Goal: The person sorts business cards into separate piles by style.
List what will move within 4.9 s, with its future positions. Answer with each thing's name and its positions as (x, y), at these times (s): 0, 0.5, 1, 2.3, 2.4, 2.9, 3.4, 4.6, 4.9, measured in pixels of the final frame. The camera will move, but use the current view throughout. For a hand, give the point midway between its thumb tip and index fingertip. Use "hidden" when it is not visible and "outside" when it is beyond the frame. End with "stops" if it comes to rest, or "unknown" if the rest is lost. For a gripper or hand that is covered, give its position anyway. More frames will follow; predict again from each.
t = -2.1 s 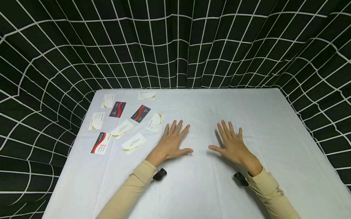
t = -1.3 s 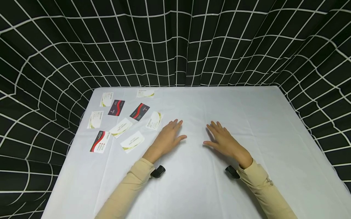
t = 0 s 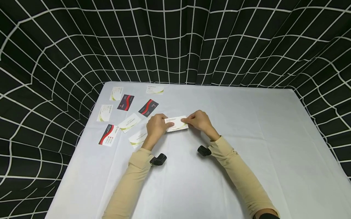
white and gold business card: (177, 123) (183, 127) (180, 129) hidden hidden hidden hidden hidden hidden
white and gold business card: (138, 138) (138, 138) (138, 138) (182, 127) (184, 127) (183, 128) (181, 128) hidden hidden
white and gold business card: (129, 122) (129, 122) (129, 122) (129, 122) (129, 122) (129, 122) (132, 120) (182, 125) (182, 128)
left hand: (174, 122) (180, 126) (172, 127) (178, 127) (179, 127) (178, 127) (130, 125) (178, 122) (179, 124)
right hand: (187, 121) (194, 128) (192, 129) (194, 127) (195, 127) (196, 129) (192, 124) (195, 130) (195, 131)

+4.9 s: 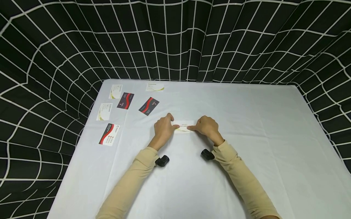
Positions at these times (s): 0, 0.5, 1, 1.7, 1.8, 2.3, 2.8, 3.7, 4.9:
white and gold business card: (155, 87) (155, 87) (152, 87) (174, 115) (179, 122) (183, 127) (183, 127) (183, 126) hidden
white and gold business card: (104, 111) (104, 111) (104, 111) (104, 111) (104, 111) (104, 111) (107, 110) (110, 108) (180, 126)
left hand: (180, 123) (154, 95) (152, 88) (170, 117) (174, 124) (177, 128) unknown
right hand: (197, 130) (186, 109) (164, 89) (187, 118) (192, 125) (196, 129) (172, 125) (124, 103) (196, 127)

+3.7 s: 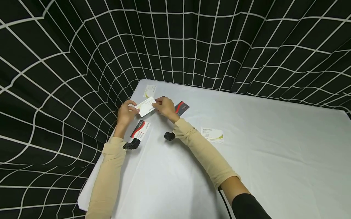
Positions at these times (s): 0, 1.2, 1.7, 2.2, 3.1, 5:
white and gold business card: (146, 106) (211, 133) (209, 133) (209, 133) hidden hidden
white and gold business card: (150, 91) (150, 91) (152, 91) (181, 100) (212, 133) hidden
white, red and black business card: (140, 130) (140, 130) (140, 130) (140, 130) (140, 130) (247, 140)
left hand: (142, 108) (189, 117) (151, 94) (177, 100) (200, 125) unknown
right hand: (158, 104) (227, 137) (220, 129) (207, 121) (227, 142) (263, 148)

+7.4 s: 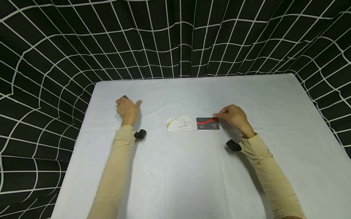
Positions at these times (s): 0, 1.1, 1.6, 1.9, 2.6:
black business card with red wave: hidden (190, 117) (211, 122) (212, 123) (213, 126)
right hand: (220, 117) (206, 115) (223, 121) stops

